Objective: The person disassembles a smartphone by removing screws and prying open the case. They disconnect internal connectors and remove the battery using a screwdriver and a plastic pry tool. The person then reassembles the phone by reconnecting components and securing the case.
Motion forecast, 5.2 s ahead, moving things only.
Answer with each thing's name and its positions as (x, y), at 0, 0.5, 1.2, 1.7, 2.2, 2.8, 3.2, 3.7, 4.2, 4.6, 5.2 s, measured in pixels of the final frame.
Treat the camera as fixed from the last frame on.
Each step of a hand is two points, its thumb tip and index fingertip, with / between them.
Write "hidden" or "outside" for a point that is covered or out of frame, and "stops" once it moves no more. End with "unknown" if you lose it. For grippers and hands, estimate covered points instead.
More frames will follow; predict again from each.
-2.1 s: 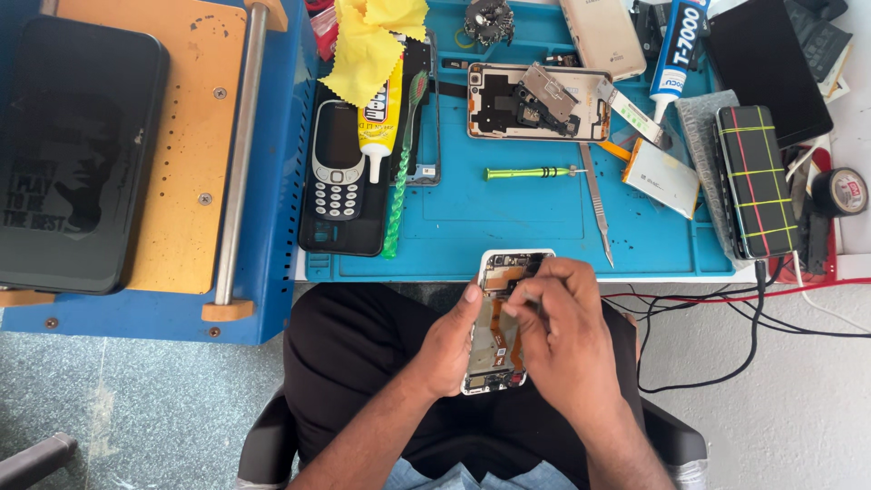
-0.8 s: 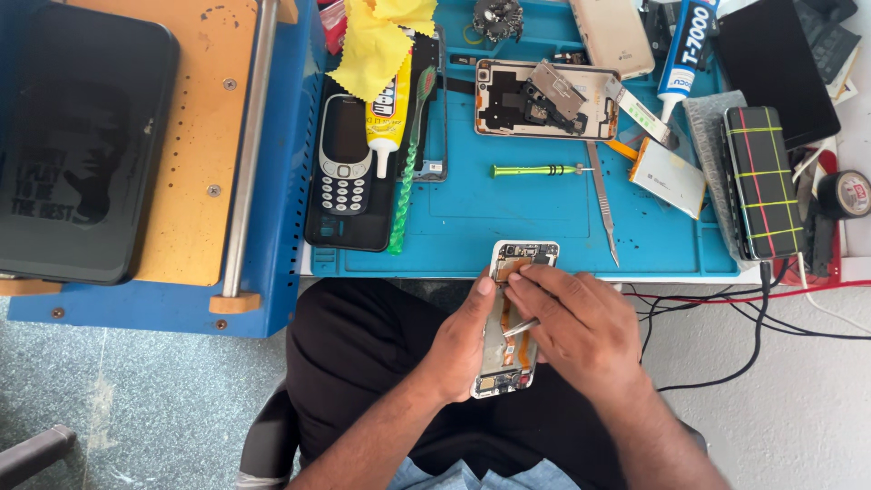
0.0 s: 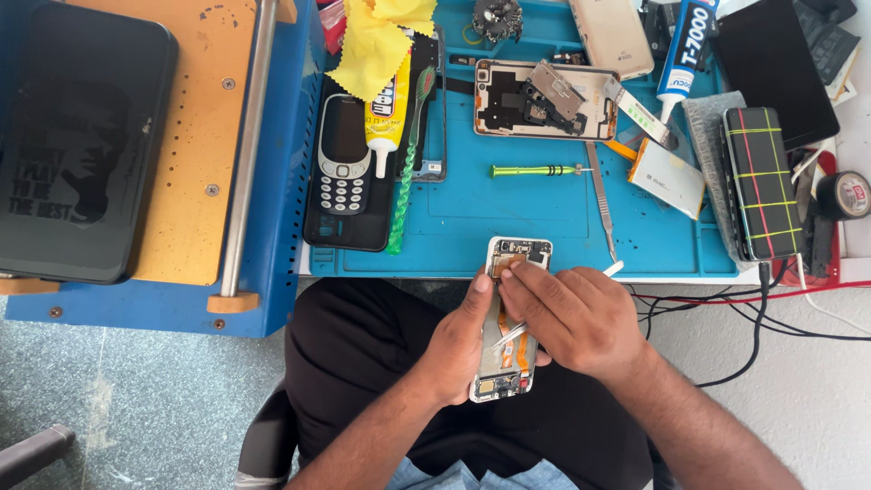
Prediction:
opened white smartphone with orange flex cables: (512, 318) (511, 318) (509, 318) (508, 314) (487, 301) stops
silver metal tweezers: (519, 329) (524, 327) (516, 329) (604, 259) (692, 273) (627, 256) (631, 262) (635, 258) (727, 241) (656, 210) (584, 201)
left hand: (474, 277)/(531, 293) (476, 277)/(532, 295) (474, 276)/(531, 292) (469, 268)/(532, 269) (485, 281)/(505, 249) (475, 278)/(496, 261) (462, 272)/(493, 262) (451, 262)/(497, 263) stops
right hand: (515, 298)/(509, 272) (510, 294)/(512, 271) (512, 298)/(507, 270) (586, 272)/(576, 212) (685, 277)/(698, 233) (591, 264)/(589, 246) (582, 264)/(581, 246) (580, 267)/(587, 252) (674, 252)/(669, 243) (642, 228)/(653, 218) (551, 184)/(549, 168)

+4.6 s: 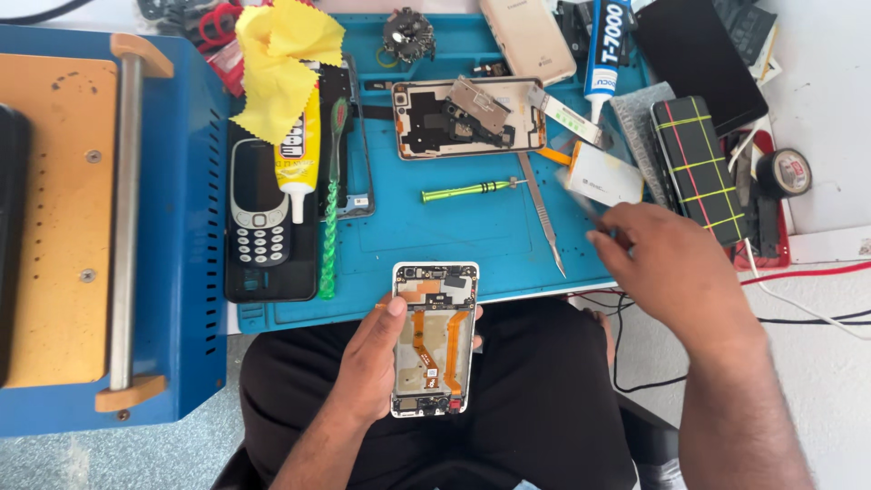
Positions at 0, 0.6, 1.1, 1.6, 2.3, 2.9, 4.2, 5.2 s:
silver metal tweezers: (599, 222) (516, 229) stops
green precision screwdriver: (471, 189) (472, 201) (554, 273) (530, 290) (490, 280) (494, 265) stops
left hand: (395, 297)/(456, 288) (402, 296)/(458, 292) (407, 299)/(461, 291) (410, 299)/(463, 292) (451, 320)/(462, 296) stops
right hand: (593, 236)/(604, 224) (494, 204)/(489, 189) (522, 276)/(657, 236) (503, 288)/(578, 264) (469, 274)/(497, 247) (471, 269)/(520, 220) (487, 269)/(515, 226) (497, 266)/(520, 226)

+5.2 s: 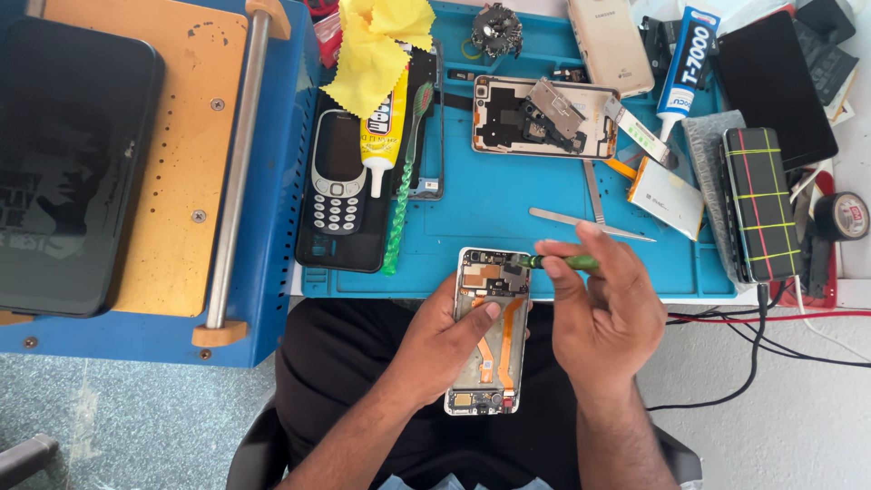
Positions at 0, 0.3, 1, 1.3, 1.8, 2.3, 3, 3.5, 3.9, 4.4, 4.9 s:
green precision screwdriver: (561, 261) (561, 257) (559, 262) (565, 269) (561, 268) (570, 266) (588, 251) (605, 237) (633, 227) (608, 237) (606, 237)
right hand: (554, 259)/(589, 223) (531, 269)/(597, 215) (528, 276)/(584, 223) (557, 273)/(604, 228) (555, 278)/(605, 243) (558, 278)/(619, 233) (543, 269)/(673, 227) (574, 254)/(677, 194) (590, 246)/(606, 213) (562, 284)/(589, 223) (560, 287)/(590, 223)

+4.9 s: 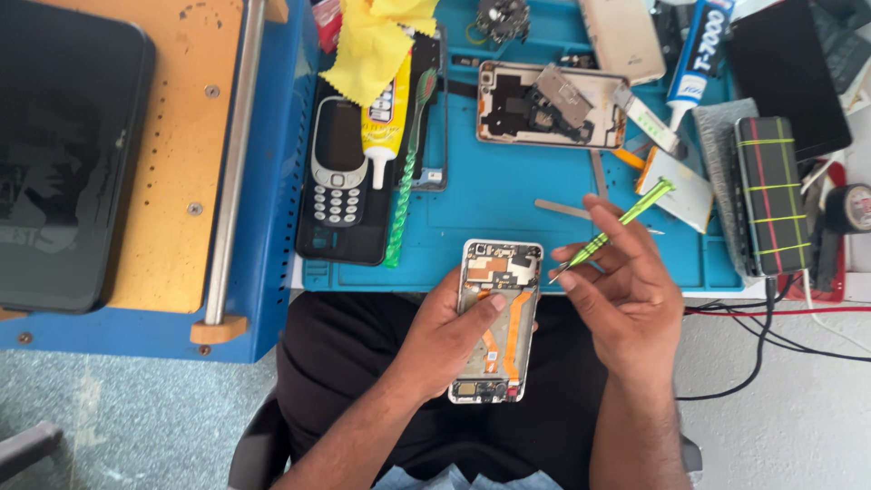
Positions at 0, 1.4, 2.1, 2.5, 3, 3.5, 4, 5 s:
silver metal tweezers: (588, 215) (588, 215) (588, 215) (588, 215) (588, 215) (603, 216) (714, 204) (621, 305)
green precision screwdriver: (612, 229) (595, 207) (655, 209) (547, 196) (524, 203) (524, 214) stops
right hand: (564, 278)/(596, 214) (523, 249)/(589, 176) (606, 228)/(658, 183) (567, 235)/(554, 213) (553, 241)/(532, 219) (633, 231)/(638, 208) (665, 248)/(677, 227) (569, 304)/(596, 292)

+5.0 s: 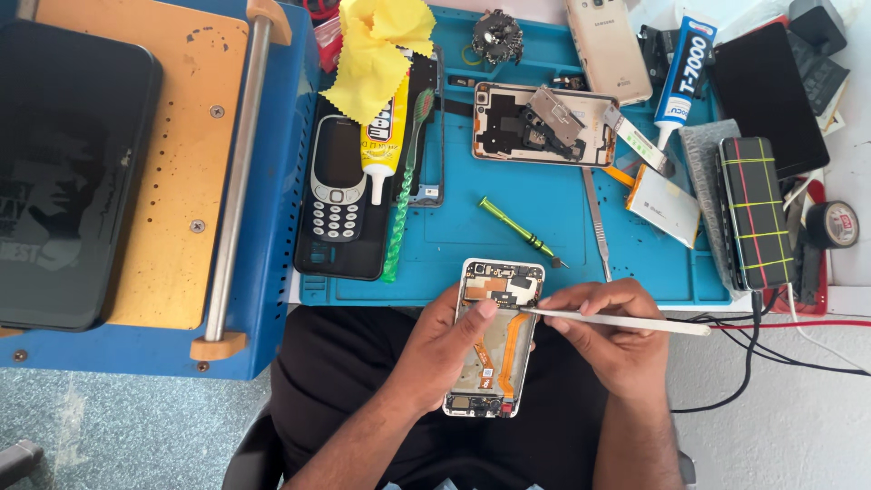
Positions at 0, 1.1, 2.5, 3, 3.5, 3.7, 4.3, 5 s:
silver metal tweezers: (615, 320) (636, 309) (609, 254) (605, 248) (590, 241) (599, 238) (641, 281) (636, 276)
left hand: (487, 302)/(512, 293) (505, 325)/(514, 302) (499, 325)/(509, 306) stops
right hand: (563, 317)/(589, 306) (596, 315)/(620, 292) (565, 271)/(581, 254) (569, 268)/(580, 251) (568, 261)/(572, 245) (574, 258)/(579, 241) (594, 291)/(614, 275) (581, 286)/(600, 273)

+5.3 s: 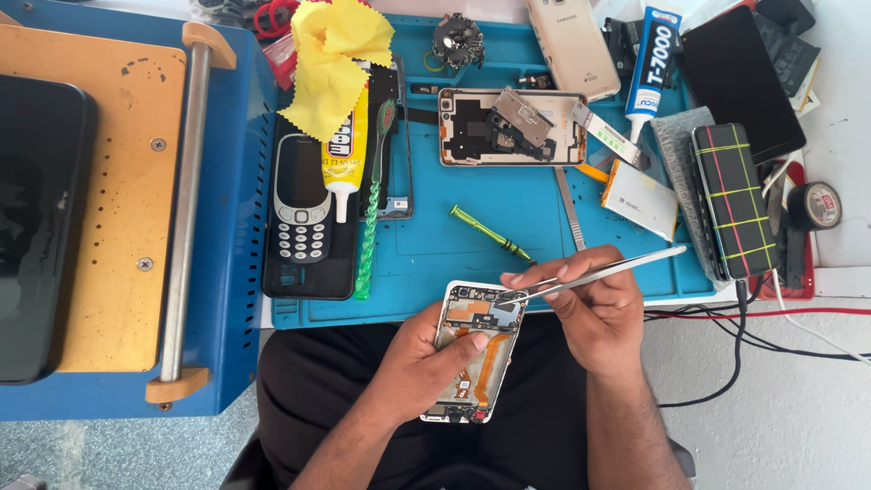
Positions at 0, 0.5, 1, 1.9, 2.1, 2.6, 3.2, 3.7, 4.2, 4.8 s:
silver metal tweezers: (593, 276) (580, 263) (572, 250) (596, 267) (595, 268) (608, 262) (632, 311) (615, 367) (606, 376) (613, 373)
left hand: (484, 337)/(494, 320) (484, 336)/(494, 317) (485, 338)/(493, 319) (492, 339)/(499, 318) (492, 338)/(499, 320) (493, 335)/(500, 312) (491, 342)/(497, 317) (492, 345)/(499, 319) (491, 344)/(500, 320) (459, 326)/(494, 308)
right hand: (552, 286)/(567, 273) (546, 280)/(561, 265) (549, 271)/(551, 255) (558, 285)/(567, 269) (557, 283)/(570, 269) (568, 275)/(580, 262) (595, 320)/(611, 308) (579, 364)/(592, 356) (571, 376)/(582, 369) (573, 373)/(585, 364)

